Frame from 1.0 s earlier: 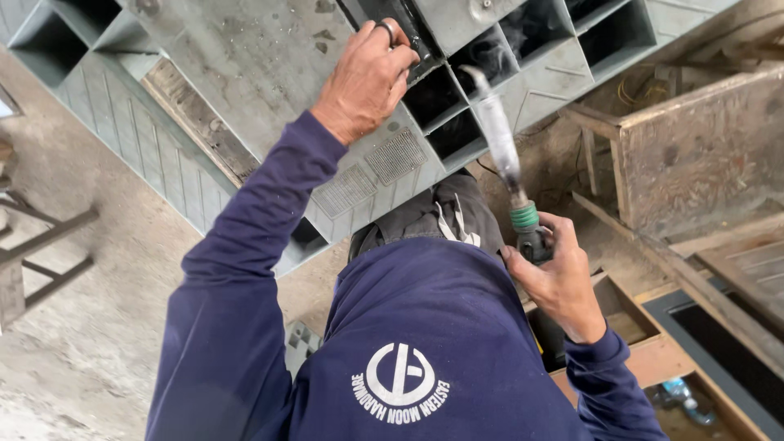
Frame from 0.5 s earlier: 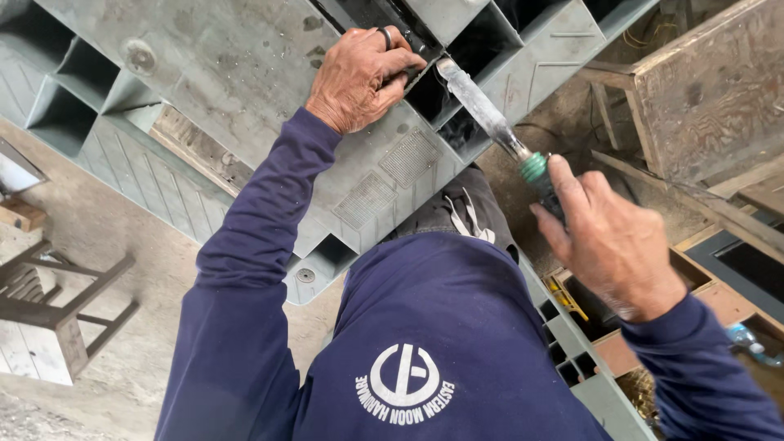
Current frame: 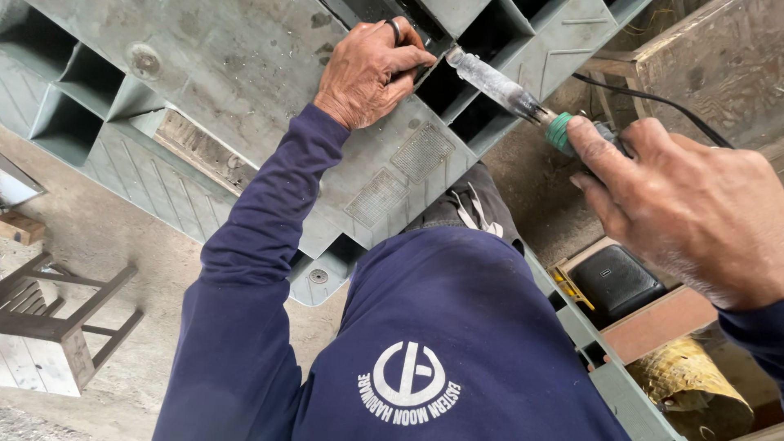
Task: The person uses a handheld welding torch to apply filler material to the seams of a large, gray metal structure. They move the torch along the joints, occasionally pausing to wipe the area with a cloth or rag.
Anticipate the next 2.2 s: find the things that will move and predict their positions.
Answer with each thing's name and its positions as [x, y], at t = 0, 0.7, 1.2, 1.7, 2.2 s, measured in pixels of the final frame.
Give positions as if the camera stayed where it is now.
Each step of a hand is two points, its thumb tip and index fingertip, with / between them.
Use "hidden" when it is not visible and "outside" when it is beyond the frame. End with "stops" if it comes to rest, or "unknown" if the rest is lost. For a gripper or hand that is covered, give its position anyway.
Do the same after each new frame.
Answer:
green-handled welding iron with flat metal tip: [537, 113] [503, 138] [532, 161] [558, 160] [615, 103]
small gray rag: hidden hidden hidden [379, 36] [361, 16]
left hand: [410, 74]/[428, 59] [410, 69]/[421, 59] [397, 45]/[404, 32] [389, 28]/[392, 1] outside
right hand: [587, 194]/[582, 130] [552, 207]/[553, 143] [562, 234]/[569, 168] [611, 230]/[603, 163] [612, 181]/[638, 125]

